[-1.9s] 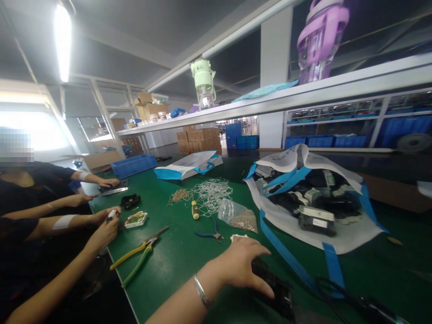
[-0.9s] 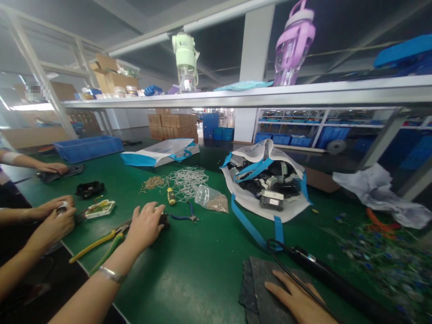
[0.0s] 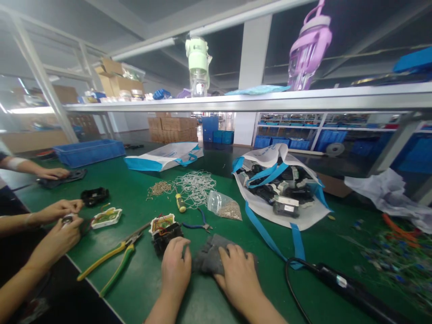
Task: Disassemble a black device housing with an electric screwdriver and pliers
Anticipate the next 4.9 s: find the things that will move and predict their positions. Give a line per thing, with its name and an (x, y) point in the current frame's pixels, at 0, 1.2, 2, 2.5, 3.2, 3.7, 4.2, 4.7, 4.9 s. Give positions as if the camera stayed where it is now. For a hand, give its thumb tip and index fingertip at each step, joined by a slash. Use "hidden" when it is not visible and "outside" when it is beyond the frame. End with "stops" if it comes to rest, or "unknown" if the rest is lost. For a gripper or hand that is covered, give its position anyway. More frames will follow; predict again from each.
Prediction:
dark gray work mat: (217, 256) (258, 236) hidden hidden hidden (386, 293) outside outside (363, 306)
black corded electric screwdriver: (361, 295) (361, 295) (361, 295) outside (408, 239) (388, 242) outside outside outside
left hand: (185, 246)/(190, 243) (183, 247)/(186, 245) (311, 274)/(318, 264) outside/(387, 307) (428, 257)/(420, 233) (410, 265)/(403, 240) outside outside outside
right hand: (217, 272)/(220, 249) (258, 242)/(261, 235) unknown

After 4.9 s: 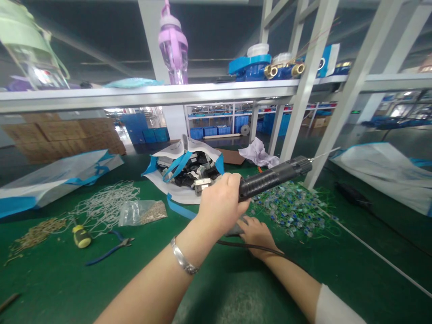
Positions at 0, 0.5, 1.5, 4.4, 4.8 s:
dark gray work mat: (238, 229) (266, 211) (283, 231) (257, 169) (284, 161)
black corded electric screwdriver: (259, 184) (268, 192) (275, 200) (234, 197) (242, 194)
left hand: (246, 197)/(239, 185) (253, 205)/(248, 192) (254, 214)/(248, 200) (214, 206)/(210, 194) (219, 208)/(214, 195)
right hand: (243, 233)/(236, 222) (274, 212)/(263, 204) (307, 239)/(287, 229) (260, 173)/(261, 167) (287, 155)/(294, 156)

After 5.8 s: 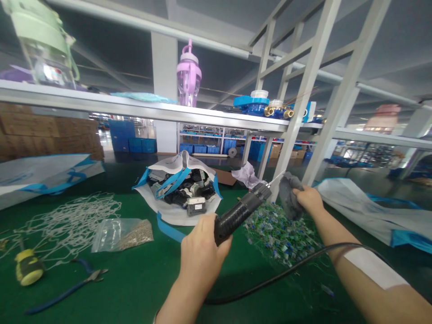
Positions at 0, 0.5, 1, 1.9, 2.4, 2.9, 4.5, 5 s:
dark gray work mat: (291, 195) (264, 228) (250, 252) (218, 309) (221, 319) (211, 321) (207, 293) (207, 293)
black corded electric screwdriver: (235, 215) (231, 216) (227, 218) (288, 260) (259, 263) (250, 256) stops
left hand: (221, 233)/(217, 219) (218, 231)/(212, 217) (211, 233)/(208, 218) outside/(222, 307) (219, 306)/(223, 284) outside outside/(219, 281) (200, 291)/(198, 262)
right hand: (291, 190)/(294, 191) (260, 217)/(260, 216) unknown

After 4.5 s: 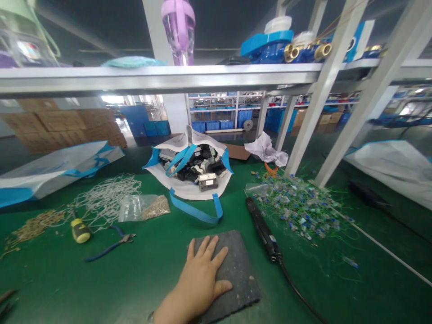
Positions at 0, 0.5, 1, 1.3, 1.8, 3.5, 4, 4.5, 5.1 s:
black corded electric screwdriver: (263, 229) (263, 229) (263, 229) (263, 229) (263, 229) (263, 229) (263, 229) (263, 229) (260, 174)
black device housing with white labeled base: (208, 182) (208, 182) (208, 182) (208, 182) (205, 181) (200, 240) (203, 246) (210, 252) (218, 259)
left hand: (232, 287)/(229, 249) (209, 257)/(208, 233) (185, 235)/(186, 227) (177, 229)/(178, 225) (175, 228)/(177, 223) (192, 244)/(190, 233) (197, 249)/(194, 238) (204, 260)/(201, 242) (211, 270)/(209, 251)

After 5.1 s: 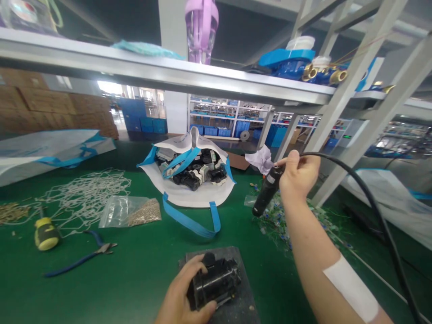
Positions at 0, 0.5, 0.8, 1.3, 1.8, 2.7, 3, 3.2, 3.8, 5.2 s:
black corded electric screwdriver: (269, 189) (272, 189) (273, 192) (305, 222) (294, 214) (318, 200) (261, 222) (251, 221) (253, 231) (264, 240)
black device housing with white labeled base: (215, 282) (212, 275) (212, 273) (208, 276) (206, 279) (207, 276) (211, 274) (212, 275) (212, 275) (221, 274)
blue-handled cutting pliers: (89, 253) (89, 253) (89, 253) (89, 253) (89, 253) (89, 253) (89, 253) (89, 253) (98, 250) (254, 294)
left hand: (209, 301)/(207, 274) (208, 292)/(204, 268) (208, 289)/(204, 268) (210, 292)/(204, 269) (213, 293)/(203, 271) (213, 290)/(204, 270) (193, 277)/(190, 243) (148, 240)/(147, 237) (101, 252)/(99, 263) (229, 270)/(225, 269)
right hand: (295, 150)/(292, 157) (267, 175)/(273, 171) (257, 197)/(260, 182) (312, 217)/(314, 192) (264, 219)/(270, 202) (297, 198)/(298, 190) (247, 210)/(252, 206) (245, 219)/(247, 218) (241, 242)/(239, 221) outside/(264, 323)

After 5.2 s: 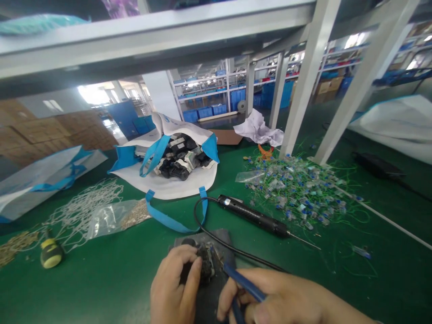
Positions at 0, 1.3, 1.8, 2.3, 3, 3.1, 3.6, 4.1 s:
black device housing with white labeled base: (201, 262) (198, 262) (195, 261) (196, 261) (197, 262) (196, 262) (198, 265) (192, 266)
blue-handled cutting pliers: (234, 277) (227, 277) (225, 278) (226, 279) (236, 249) (235, 245) (229, 240) (222, 242)
left hand: (197, 261)/(197, 260) (199, 269)/(206, 267) (197, 265)/(202, 263) (199, 266)/(204, 262) (198, 269)/(202, 268) (197, 270)/(201, 271) (192, 269)/(193, 279) (182, 276)/(182, 283)
right hand: outside/(224, 318) (225, 300)/(229, 315) (228, 316)/(217, 318) (223, 298)/(227, 320) (229, 267)/(229, 271) (225, 275)/(224, 268) (223, 274)/(219, 255) (212, 277)/(208, 260)

